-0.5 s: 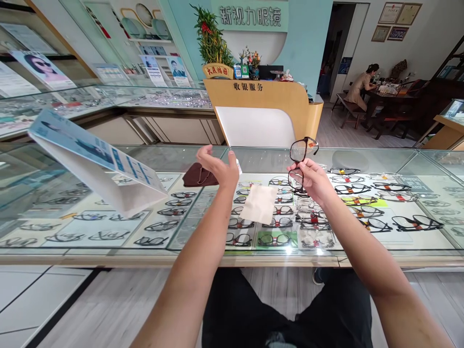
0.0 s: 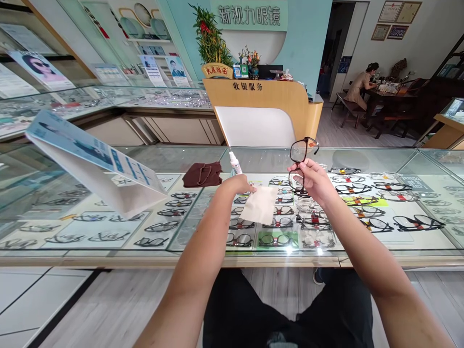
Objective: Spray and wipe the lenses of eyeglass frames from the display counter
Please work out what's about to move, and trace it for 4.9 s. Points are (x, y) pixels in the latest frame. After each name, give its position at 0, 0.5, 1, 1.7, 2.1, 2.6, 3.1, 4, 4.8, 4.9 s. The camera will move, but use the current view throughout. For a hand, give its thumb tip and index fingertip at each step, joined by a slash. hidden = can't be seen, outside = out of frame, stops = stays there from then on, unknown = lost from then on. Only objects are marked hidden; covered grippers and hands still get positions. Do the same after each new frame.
cream cleaning cloth: (260, 205) (260, 204) (264, 197) (309, 174) (305, 168) (306, 183) (304, 183) (299, 179) (294, 179) (294, 181)
left hand: (256, 193)/(246, 188) (256, 193)/(252, 188) (267, 180)/(258, 180) (290, 168)/(275, 176) (294, 177)/(288, 182) (303, 181)/(286, 170) (307, 189)/(298, 184) (309, 187)/(299, 177) (297, 168)/(295, 171) (294, 168)/(298, 174)

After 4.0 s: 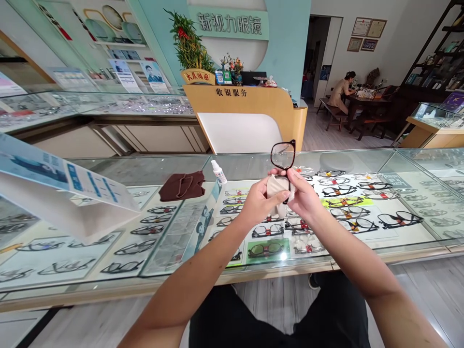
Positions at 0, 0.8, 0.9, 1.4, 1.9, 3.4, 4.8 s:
dark tortoiseshell eyeglasses: (283, 169) (281, 170) (283, 170) (282, 171) (279, 179) (272, 188) (273, 188)
cream cleaning cloth: (278, 189) (275, 190) (275, 191) (275, 192) hidden (257, 188) (259, 188)
left hand: (295, 193)/(285, 182) (282, 174)/(281, 176) stops
right hand: (288, 167)/(283, 175) (285, 171)/(280, 176) (288, 169)/(283, 174) (285, 170)/(281, 175) (281, 176)/(280, 183) (271, 187)/(274, 195) (273, 185)/(271, 192)

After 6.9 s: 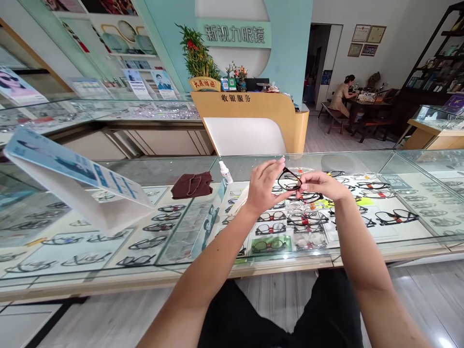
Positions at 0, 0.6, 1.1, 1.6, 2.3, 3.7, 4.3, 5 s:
dark tortoiseshell eyeglasses: (298, 187) (282, 169) (281, 107) stops
left hand: (293, 191)/(284, 163) (280, 179)/(252, 152) (271, 122)/(228, 88) (269, 126)/(234, 93) (267, 121)/(233, 95) (282, 127)/(235, 93) (282, 127)/(238, 92) (270, 123)/(238, 95)
right hand: (299, 186)/(302, 192) (322, 162)/(303, 162) (303, 120)/(319, 83) (302, 123)/(314, 97) (302, 124)/(308, 94) (304, 126)/(306, 105) (303, 126)/(306, 104) (299, 124)/(307, 97)

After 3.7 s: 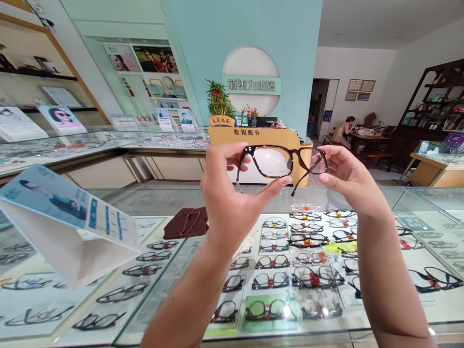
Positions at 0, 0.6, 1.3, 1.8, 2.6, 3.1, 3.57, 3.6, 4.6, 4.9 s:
dark tortoiseshell eyeglasses: (288, 160) (288, 160) (289, 155) (292, 154) (288, 159) (287, 159) (290, 155) (289, 154) (287, 157) (289, 149)
left hand: (292, 177)/(246, 145) (292, 177)/(250, 144) (279, 169)/(249, 144) (276, 167)/(256, 148) (284, 171)/(249, 149) (285, 170)/(249, 150) (280, 169)/(250, 146) (278, 168)/(250, 146) (287, 170)/(251, 146) (280, 167)/(246, 134)
right hand: (316, 176)/(315, 153) (314, 175)/(316, 151) (309, 171)/(317, 145) (310, 168)/(323, 137) (311, 172)/(310, 149) (312, 171)/(311, 150) (310, 169)/(316, 143) (310, 169)/(317, 142) (310, 170)/(309, 145) (309, 166)/(324, 127)

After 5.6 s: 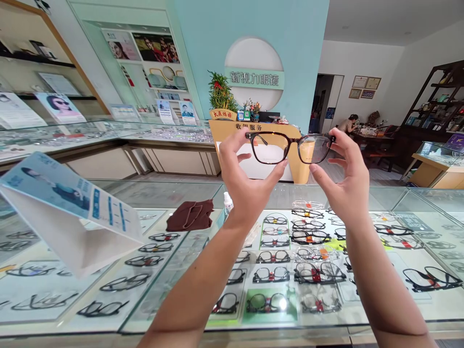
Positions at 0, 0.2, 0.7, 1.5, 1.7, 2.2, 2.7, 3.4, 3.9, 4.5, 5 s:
dark tortoiseshell eyeglasses: (292, 147) (294, 149) (299, 152) (301, 153) (300, 153) (298, 155) (298, 155) (312, 182) (279, 196) (410, 248) (411, 255)
left hand: (287, 161)/(243, 125) (290, 163)/(248, 127) (298, 178)/(254, 129) (298, 176)/(256, 132) (297, 178)/(250, 125) (294, 173)/(254, 125) (274, 156)/(263, 131) (288, 162)/(298, 174) (301, 161)/(308, 196) (302, 223)/(289, 225) (286, 231)/(277, 237)
right hand: (309, 165)/(330, 120) (322, 159)/(332, 121) (350, 146)/(338, 136) (347, 145)/(333, 137) (345, 144)/(335, 138) (343, 148)/(329, 145) (343, 156)/(323, 141) (295, 190)/(292, 168) (303, 194)/(291, 191) (412, 240)/(404, 239) (420, 256)/(412, 254)

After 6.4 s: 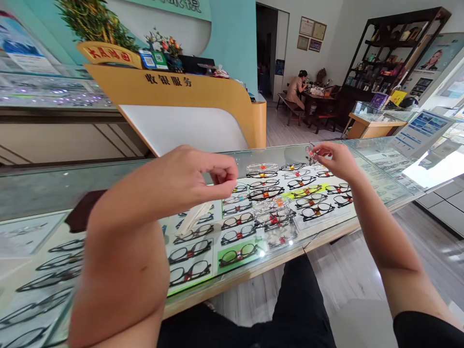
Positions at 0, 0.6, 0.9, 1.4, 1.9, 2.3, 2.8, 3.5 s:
clear-framed eyeglasses: (312, 155) (233, 164) (227, 173) (232, 178) (234, 179) (237, 179) (239, 178) (240, 177)
left hand: (233, 183)/(223, 192) (215, 177)/(206, 181) (225, 177)/(219, 183) (235, 182)/(228, 184) (231, 180)/(225, 183) (207, 174)/(209, 176) (202, 173)/(200, 171) (227, 186)/(232, 173)
right hand: (316, 157)/(311, 155) (246, 176)/(229, 170) (239, 182)/(223, 177) (235, 179)/(237, 176) (236, 181)/(241, 183) (239, 182)/(243, 183) (239, 179)/(245, 182) (242, 175)/(247, 178)

